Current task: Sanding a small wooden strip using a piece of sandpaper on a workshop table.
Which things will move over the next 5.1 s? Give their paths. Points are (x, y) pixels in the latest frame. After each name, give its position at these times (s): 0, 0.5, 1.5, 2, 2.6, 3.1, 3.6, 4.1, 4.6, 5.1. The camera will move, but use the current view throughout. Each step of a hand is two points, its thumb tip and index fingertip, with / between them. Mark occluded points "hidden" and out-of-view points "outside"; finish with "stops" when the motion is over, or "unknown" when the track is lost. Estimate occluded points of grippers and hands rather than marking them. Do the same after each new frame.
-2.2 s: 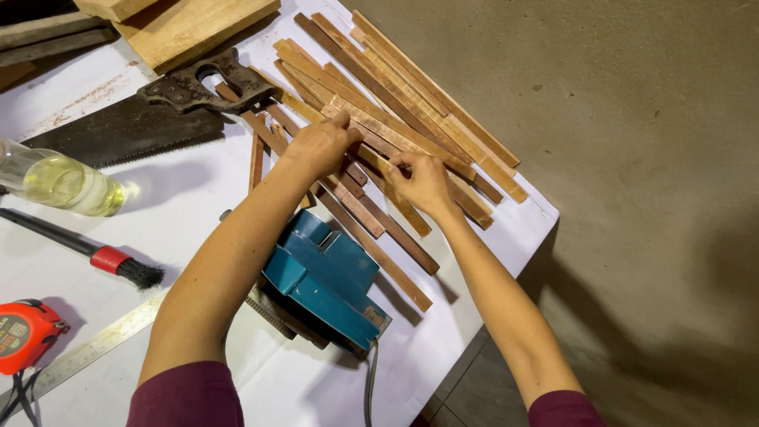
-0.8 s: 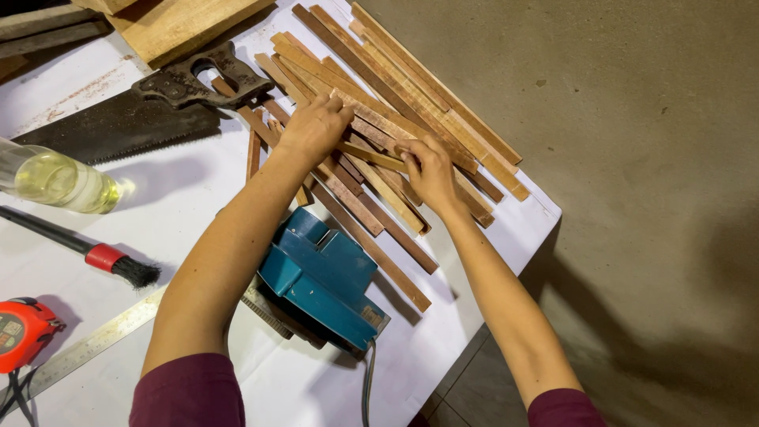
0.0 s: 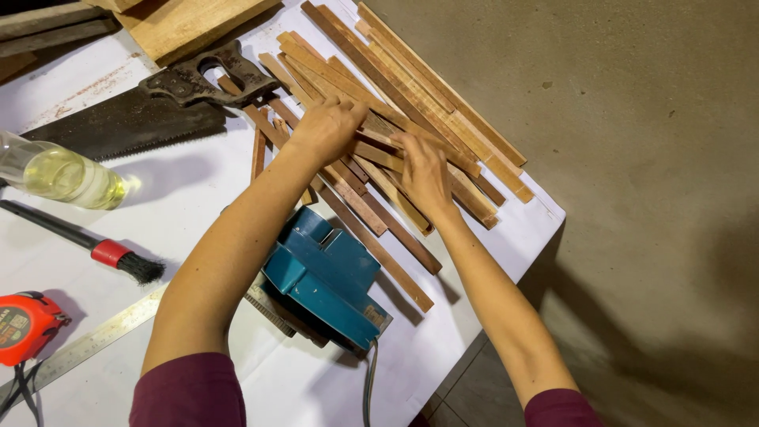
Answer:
small wooden strip: (377, 136) (343, 146) (139, 291) (37, 420) outside outside outside outside outside outside
left hand: (350, 142)/(356, 117) (310, 146)/(319, 137) (102, 311)/(99, 300) outside outside outside outside outside outside outside
right hand: (412, 154)/(393, 140) (369, 155)/(365, 142) (186, 276)/(182, 258) (98, 400)/(83, 383) outside outside outside outside outside outside

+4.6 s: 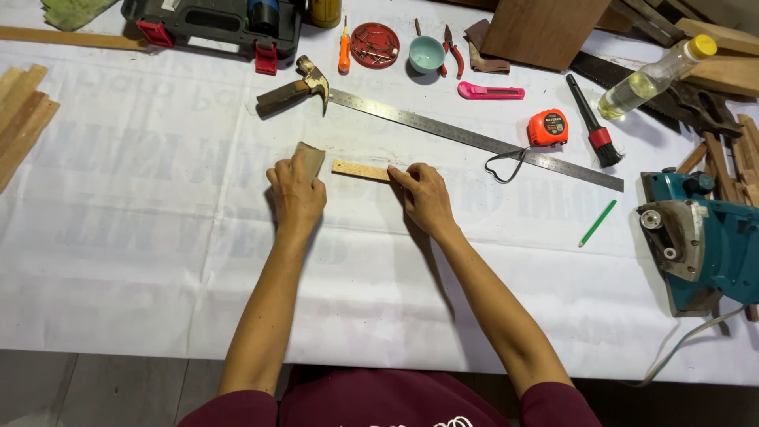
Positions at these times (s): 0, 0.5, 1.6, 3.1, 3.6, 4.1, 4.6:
folded brown sandpaper: (306, 166) (368, 163) (342, 158) (377, 166) (351, 161) (392, 164) (372, 160)
left hand: (315, 183)/(302, 152) (369, 178)/(366, 159) (349, 171)/(347, 160) (378, 181)/(376, 169) (358, 177)/(354, 163) (393, 181)/(393, 168) (370, 180)/(371, 159)
right hand: (404, 190)/(390, 171) (389, 185)/(381, 170) (401, 179)/(386, 165) (406, 180)/(398, 170) (414, 178)/(397, 171) (412, 178)/(403, 167) (419, 170)/(414, 161)

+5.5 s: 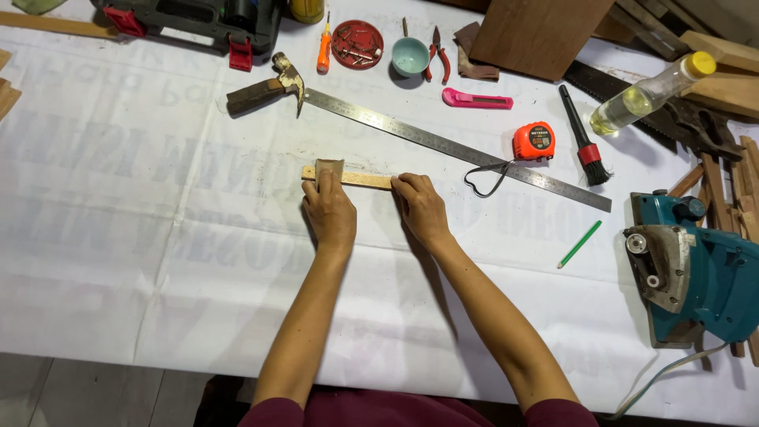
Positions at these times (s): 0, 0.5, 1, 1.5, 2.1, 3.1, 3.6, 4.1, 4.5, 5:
folded brown sandpaper: (328, 173) (367, 171) (372, 179) (376, 179) (391, 181) (372, 188) (388, 187) (406, 190) (418, 187) (397, 188)
left hand: (336, 191)/(332, 175) (378, 191)/(370, 168) (351, 185)/(352, 178) (349, 185)/(347, 178) (348, 186)/(353, 176) (345, 187)/(347, 192) (350, 187)/(351, 192) (356, 193)/(354, 196) stops
right hand: (398, 191)/(394, 180) (373, 208)/(383, 167) (357, 206)/(365, 177) (363, 202)/(368, 174) (380, 201)/(389, 176) (365, 210)/(369, 185) (375, 205)/(378, 185) (391, 216)/(397, 193) (407, 209)/(412, 187) (393, 209)/(392, 184)

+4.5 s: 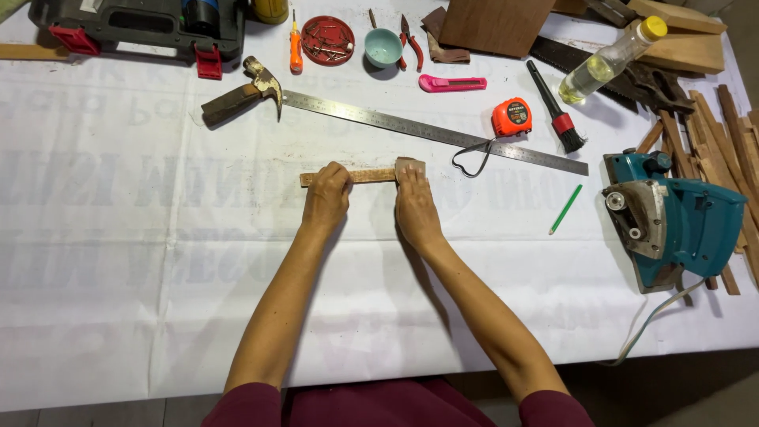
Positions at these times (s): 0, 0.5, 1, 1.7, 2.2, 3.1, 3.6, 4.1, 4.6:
small wooden strip: (358, 176) (360, 177) (356, 179) (354, 171) (357, 168) (370, 165) stops
folded brown sandpaper: (410, 171) (390, 173) (369, 174) (380, 176) (379, 175) (353, 163) (323, 164) (354, 165) (340, 161)
left hand: (347, 182)/(346, 186) (348, 182)/(347, 182) (348, 184)/(347, 181) (388, 184)/(358, 161) (394, 186)/(361, 156) (356, 177)/(358, 161) (330, 181)/(323, 164) (362, 178)/(352, 161) (342, 177)/(341, 161)
right hand: (401, 193)/(404, 171) (387, 195)/(384, 170) (359, 195)/(363, 171) (402, 182)/(398, 162) (399, 182)/(393, 166) (393, 182)/(380, 167) (398, 179)/(377, 161) (380, 189)/(367, 164) (376, 188)/(373, 159)

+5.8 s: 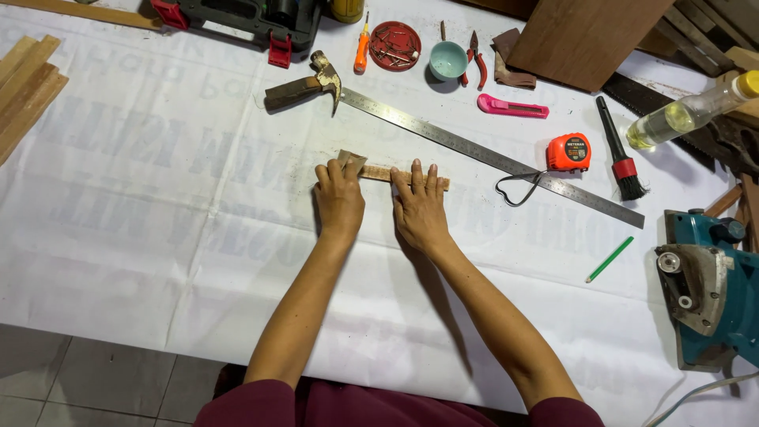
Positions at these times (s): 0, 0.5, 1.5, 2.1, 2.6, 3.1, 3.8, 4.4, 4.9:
folded brown sandpaper: (350, 164) (372, 168) (347, 160) (380, 168) (353, 163) (356, 159) (354, 165) (382, 171) (351, 166)
left hand: (351, 183)/(348, 164) (375, 182)/(380, 164) (348, 178)/(347, 161) (376, 186)/(379, 171) (352, 183)/(355, 164) (362, 173)/(359, 157) (359, 177)/(357, 166) (382, 189)/(381, 169) (353, 182)/(350, 162)
right hand: (396, 199)/(393, 169) (393, 200)/(392, 169) (401, 200)/(397, 168) (395, 201)/(396, 170) (399, 199)/(396, 167) (398, 196)/(393, 165) (411, 190)/(400, 165) (396, 193)/(390, 175) (401, 194)/(389, 177)

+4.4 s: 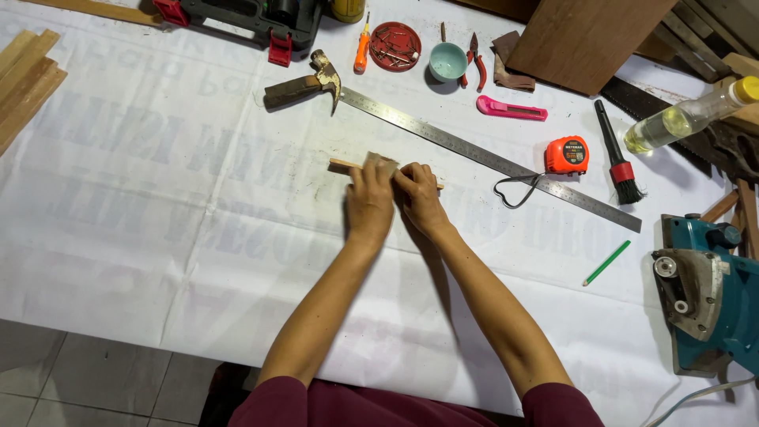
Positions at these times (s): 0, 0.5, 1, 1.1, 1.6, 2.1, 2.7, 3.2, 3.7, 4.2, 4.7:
folded brown sandpaper: (379, 166) (349, 160) (344, 161) (341, 163) (334, 165) (355, 170) (379, 168) (414, 174) (409, 174) (420, 181) (393, 176)
left hand: (380, 185)/(379, 164) (351, 176)/(348, 156) (347, 177)/(343, 159) (346, 176)/(344, 165) (337, 178)/(338, 160) (361, 183)/(358, 168) (347, 174)/(349, 149) (346, 175)/(349, 171) (341, 174)/(344, 172) (339, 178)/(349, 169) (356, 178)/(357, 180)
right hand: (394, 188)/(388, 170) (398, 189)/(387, 173) (397, 191)/(387, 174) (398, 189)/(387, 174) (391, 191)/(381, 175) (388, 188)/(381, 175) (347, 223)/(362, 167) (389, 205)/(404, 169) (383, 201)/(400, 170) (404, 209)/(411, 174) (387, 207)/(383, 174)

